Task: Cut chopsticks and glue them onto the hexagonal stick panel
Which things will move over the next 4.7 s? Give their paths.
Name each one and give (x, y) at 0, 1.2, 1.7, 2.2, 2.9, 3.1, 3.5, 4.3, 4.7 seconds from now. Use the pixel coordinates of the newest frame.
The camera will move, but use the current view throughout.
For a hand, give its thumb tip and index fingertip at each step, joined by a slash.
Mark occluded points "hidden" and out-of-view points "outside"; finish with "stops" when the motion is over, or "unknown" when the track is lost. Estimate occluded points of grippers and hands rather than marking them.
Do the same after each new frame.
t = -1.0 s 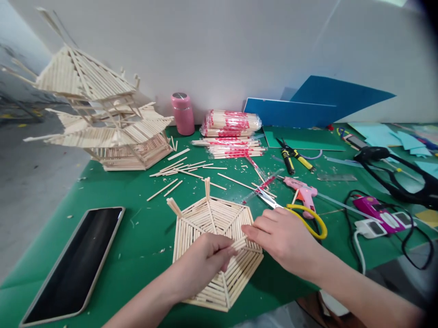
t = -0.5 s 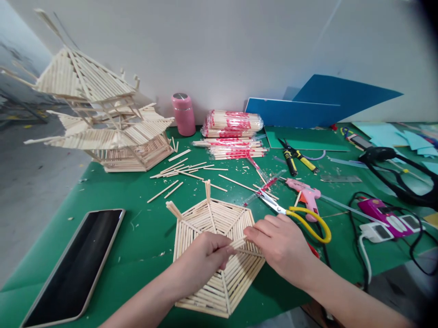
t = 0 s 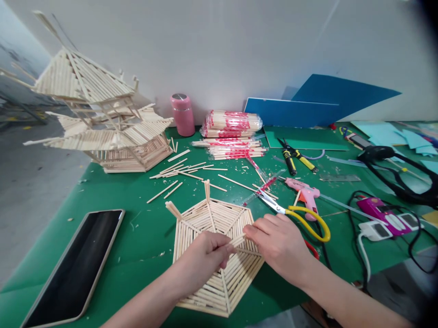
bunch of short wooden sticks: (237, 241) (235, 248) (235, 244) (224, 245) (218, 247) (213, 246) (217, 245) (221, 251) (222, 251)
short chopstick offcut: hidden (253, 222) (251, 215) (236, 183) (240, 176) stops
left hand: (237, 246)/(227, 265) (238, 251)/(240, 267) (237, 249)/(243, 261) (230, 242)/(236, 250) (227, 231)/(233, 238) (219, 228)/(223, 228) (222, 227)/(225, 224) (224, 250)/(231, 243) (229, 249)/(236, 247)
right hand: (251, 235)/(246, 235) (241, 233)/(241, 235) (239, 223)/(239, 230) (242, 180)/(238, 177) (292, 223)/(291, 216) (290, 222)/(290, 215) (245, 249)/(244, 260) (217, 275)/(229, 286) (219, 273)/(229, 288)

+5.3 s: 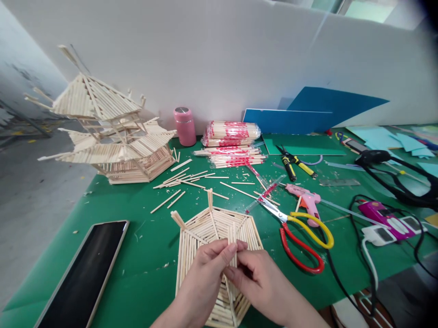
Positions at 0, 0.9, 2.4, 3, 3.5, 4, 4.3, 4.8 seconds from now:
bunch of short wooden sticks: (232, 248) (219, 232) (220, 241) (221, 240) (226, 235) hidden hidden hidden
single wooden chopstick: (241, 190) (238, 168) (236, 280) (238, 285) (263, 258) (256, 269) (250, 278) (254, 288)
left hand: (239, 244)/(244, 245) (225, 231)/(230, 234) (227, 234)/(231, 228) (227, 232)/(231, 228) (218, 235)/(225, 233) (236, 232)/(240, 232) (243, 235)/(243, 256) (240, 235)/(242, 252)
right hand: (228, 271)/(239, 286) (238, 173)/(239, 174) (230, 251)/(233, 267) (227, 251)/(229, 263) (257, 230)/(261, 243) (247, 242)/(255, 257) (242, 261)/(250, 277) (240, 260)/(256, 275)

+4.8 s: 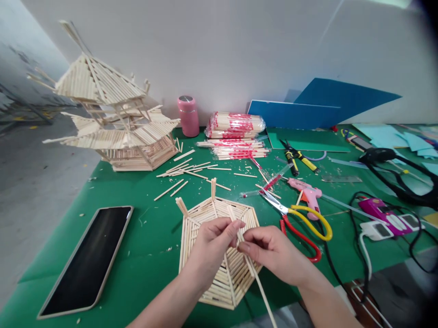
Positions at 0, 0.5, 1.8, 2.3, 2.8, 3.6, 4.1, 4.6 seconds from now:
red and yellow handled scissors: (287, 213) (287, 213) (287, 213) (288, 214) (306, 221) (275, 245) (275, 247) (275, 252)
single wooden chopstick: (255, 272) (259, 275) (243, 251) (239, 227) (235, 219) (245, 217) (246, 223) (253, 227)
left hand: (242, 223)/(244, 239) (235, 224)/(238, 233) (239, 257)/(239, 277) (240, 238)/(242, 245) (236, 230)/(240, 236) (243, 233)/(246, 248) (238, 235)/(237, 256) (242, 241)/(240, 263)
right hand: (241, 246)/(256, 261) (240, 247)/(250, 260) (258, 246)/(253, 241) (308, 229)/(304, 216) (317, 233)/(308, 220) (281, 275)/(264, 237) (283, 275)/(266, 243) (276, 282)/(267, 255)

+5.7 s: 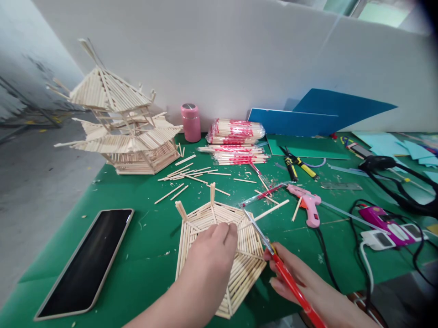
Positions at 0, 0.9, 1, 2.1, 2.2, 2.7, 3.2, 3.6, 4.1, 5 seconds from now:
red and yellow handled scissors: (273, 254) (272, 252) (271, 252) (286, 227) stops
single wooden chopstick: (246, 225) (248, 223) (248, 223) (245, 250) (243, 253) (244, 245) (232, 246) (217, 243) (197, 253) (230, 232)
short chopstick offcut: hidden hidden hidden (298, 208) (298, 204) (297, 206) (269, 220) (253, 227) (227, 184) (228, 182)
left hand: (222, 247)/(236, 229) (225, 246)/(238, 227) (224, 244)/(237, 227) (246, 257)/(243, 278) (242, 262)/(245, 278) (245, 257)/(248, 269) (238, 238)/(243, 243) (223, 232)/(227, 232) (203, 243)/(206, 241) (215, 240)/(224, 231)
right hand: (272, 278)/(260, 249) (267, 284)/(258, 256) (266, 279)/(258, 252) (266, 240)/(251, 235) (263, 243)/(248, 238) (262, 234)/(252, 228) (266, 209)/(259, 207) (256, 207)/(249, 211) (230, 185)/(224, 179) (274, 194)/(269, 190)

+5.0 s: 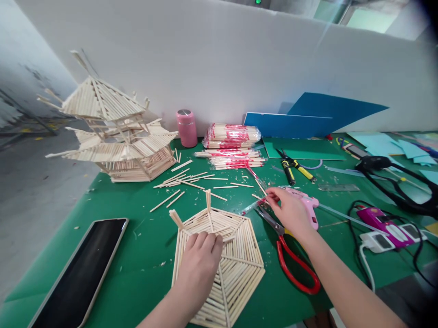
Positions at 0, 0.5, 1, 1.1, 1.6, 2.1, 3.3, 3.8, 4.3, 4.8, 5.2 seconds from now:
single wooden chopstick: (227, 240) (227, 240) (227, 238) (227, 237) (228, 237) (226, 238) (210, 245) stops
empty red and clear wrapper: (255, 177) (251, 171) (259, 168) (258, 167) hidden hidden (268, 171) stops
pair of wooden chopsticks: hidden hidden hidden hidden hidden (234, 161) (228, 216) (231, 266) (231, 300) (229, 261) (235, 257)
left hand: (212, 248)/(221, 239) (213, 248)/(221, 239) (212, 243)/(221, 237) (213, 242)/(221, 237) (215, 245)/(222, 237) (214, 247)/(221, 237) (199, 266)/(204, 252) (216, 277)/(220, 284) (214, 312)/(220, 325) (224, 272)/(228, 289) (238, 267)/(240, 278)
right hand: (271, 198)/(266, 194) (257, 185)/(252, 183) (258, 182)/(258, 179) (257, 182)/(258, 178) (238, 167)/(237, 162) (238, 166)/(237, 161) (246, 214)/(241, 218) (249, 263)/(250, 269) (249, 301)/(248, 307) (259, 258)/(253, 227) (239, 232)/(227, 242)

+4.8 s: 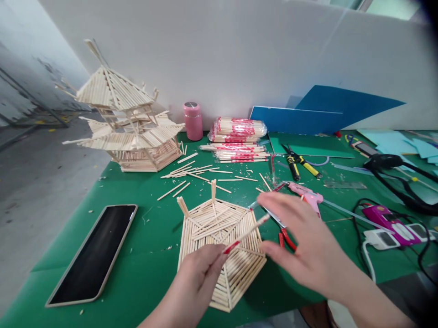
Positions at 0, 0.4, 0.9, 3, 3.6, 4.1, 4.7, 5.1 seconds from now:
pair of wooden chopsticks: (233, 246) (238, 242) (223, 232) (261, 241) (238, 255) (239, 252) (239, 253) (232, 254)
left hand: (228, 256)/(232, 271) (241, 251)/(243, 262) (227, 242)/(228, 227) (214, 249)/(219, 238) (238, 256)/(239, 280) (217, 216)/(215, 221) (234, 222)/(235, 229) (242, 224)/(240, 231)
right hand: (262, 244)/(257, 215) (243, 220)/(231, 229) (235, 235)/(229, 214) (301, 193)/(293, 203) (247, 221)/(242, 233) (244, 212)/(246, 224) (246, 213)/(236, 212) (239, 221)/(232, 230)

